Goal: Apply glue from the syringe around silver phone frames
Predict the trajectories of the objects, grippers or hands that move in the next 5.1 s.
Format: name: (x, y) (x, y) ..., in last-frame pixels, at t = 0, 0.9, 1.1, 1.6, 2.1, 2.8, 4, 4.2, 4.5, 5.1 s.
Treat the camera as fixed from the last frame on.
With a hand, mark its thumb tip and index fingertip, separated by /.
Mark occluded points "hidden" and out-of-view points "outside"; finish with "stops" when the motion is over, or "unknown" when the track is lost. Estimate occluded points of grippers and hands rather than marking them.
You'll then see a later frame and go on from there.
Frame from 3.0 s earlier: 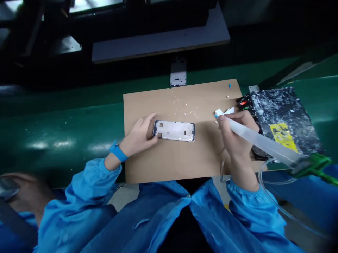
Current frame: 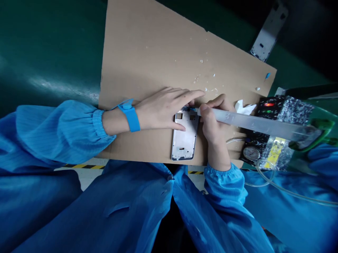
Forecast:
left hand: (185, 130)/(203, 99) (188, 129)/(202, 97) (188, 129)/(203, 96) (190, 128)/(202, 96) (187, 130)/(201, 96) (191, 130)/(201, 96) (194, 129)/(203, 96) (192, 129)/(202, 96) (191, 129)/(202, 97) (191, 125)/(202, 96)

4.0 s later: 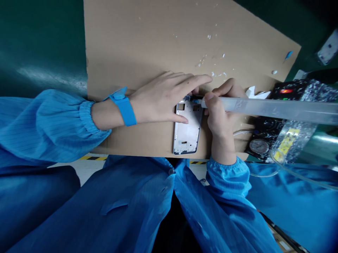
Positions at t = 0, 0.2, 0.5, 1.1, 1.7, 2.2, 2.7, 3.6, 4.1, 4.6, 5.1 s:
glue syringe with blue tip and green cap: (275, 109) (274, 109) (274, 109) (273, 108) (270, 108) (271, 107) (270, 108) (270, 107) (293, 116) (288, 117) (283, 138)
left hand: (197, 121)/(209, 82) (195, 121)/(208, 82) (194, 122)/(208, 83) (194, 116)/(207, 82) (185, 115)/(207, 82) (186, 118)/(208, 82) stops
right hand: (204, 93)/(212, 102) (205, 91)/(212, 102) (205, 90)/(211, 103) (204, 90)/(211, 102) (204, 90)/(211, 101) (203, 91)/(211, 100) (205, 88)/(211, 100) (206, 87)/(211, 100) (254, 80)/(240, 98) (266, 74)/(238, 95) (280, 99)/(273, 113)

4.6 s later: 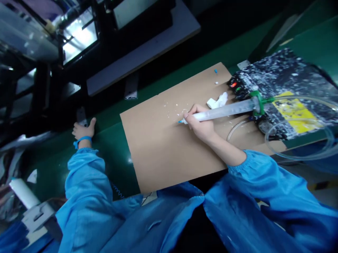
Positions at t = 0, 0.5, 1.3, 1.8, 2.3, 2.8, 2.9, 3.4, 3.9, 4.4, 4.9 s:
glue syringe with blue tip and green cap: (222, 112) (252, 118) (214, 111) (206, 122) (203, 123) (207, 122) (205, 122) (203, 122) (208, 120) (205, 121) (205, 121)
silver phone frame: (81, 117) (82, 106) (184, 144) (182, 148) stops
left hand: (97, 120)/(89, 123) (97, 120)/(69, 119) (182, 143)/(173, 122) (185, 144)/(178, 122) (186, 146)/(177, 121) (186, 146)/(179, 122) (187, 146)/(178, 121) (186, 143)/(177, 122) (187, 146)/(179, 123) (185, 144)/(177, 122) (184, 141)/(177, 122)
right hand: (179, 113)/(191, 119) (214, 105)/(222, 111) (176, 123)/(187, 125) (173, 129)/(182, 129) (170, 129)/(184, 129) (172, 128)/(183, 128) (172, 129)/(184, 128) stops

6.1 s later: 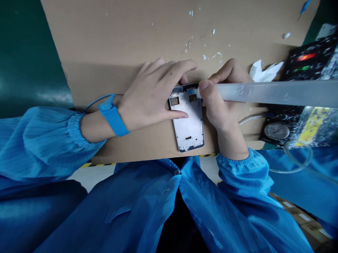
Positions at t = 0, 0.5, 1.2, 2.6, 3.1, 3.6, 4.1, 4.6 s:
glue syringe with blue tip and green cap: (275, 93) (273, 92) (272, 91) (270, 90) (269, 90) (268, 90) stops
right hand: (200, 83)/(209, 89) (198, 83)/(209, 91) (198, 88)/(207, 90) (195, 79)/(206, 92) (194, 80)/(205, 92) (194, 80)/(205, 90) (194, 79)/(206, 90) (194, 76)/(205, 90)

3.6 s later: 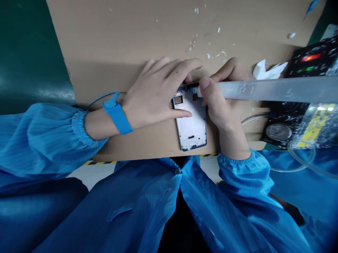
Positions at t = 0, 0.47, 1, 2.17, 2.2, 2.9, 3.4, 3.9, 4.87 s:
glue syringe with blue tip and green cap: (275, 90) (274, 90) (272, 91) (315, 90) (315, 91) (316, 97) (276, 117) (258, 112) (273, 114)
right hand: (199, 79)/(209, 89) (199, 77)/(210, 89) (199, 74)/(209, 90) (237, 58)/(234, 81) (238, 58)/(235, 81) (259, 49)/(245, 76) (277, 80)/(273, 82) (255, 87)/(260, 88) unknown

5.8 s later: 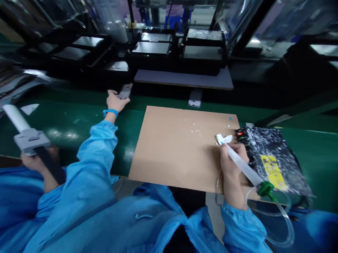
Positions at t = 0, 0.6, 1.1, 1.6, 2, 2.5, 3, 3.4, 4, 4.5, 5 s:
glue syringe with blue tip and green cap: (243, 166) (232, 161) (225, 149) (223, 150) (224, 150) stops
silver phone frame: (125, 92) (189, 157) (187, 156) stops
left hand: (130, 103)/(118, 94) (188, 154)/(189, 138) (189, 157)/(188, 142) stops
right hand: (224, 145)/(227, 148) (205, 140)/(208, 143) (196, 140)/(201, 145) (195, 139)/(201, 145) (195, 139)/(202, 145) stops

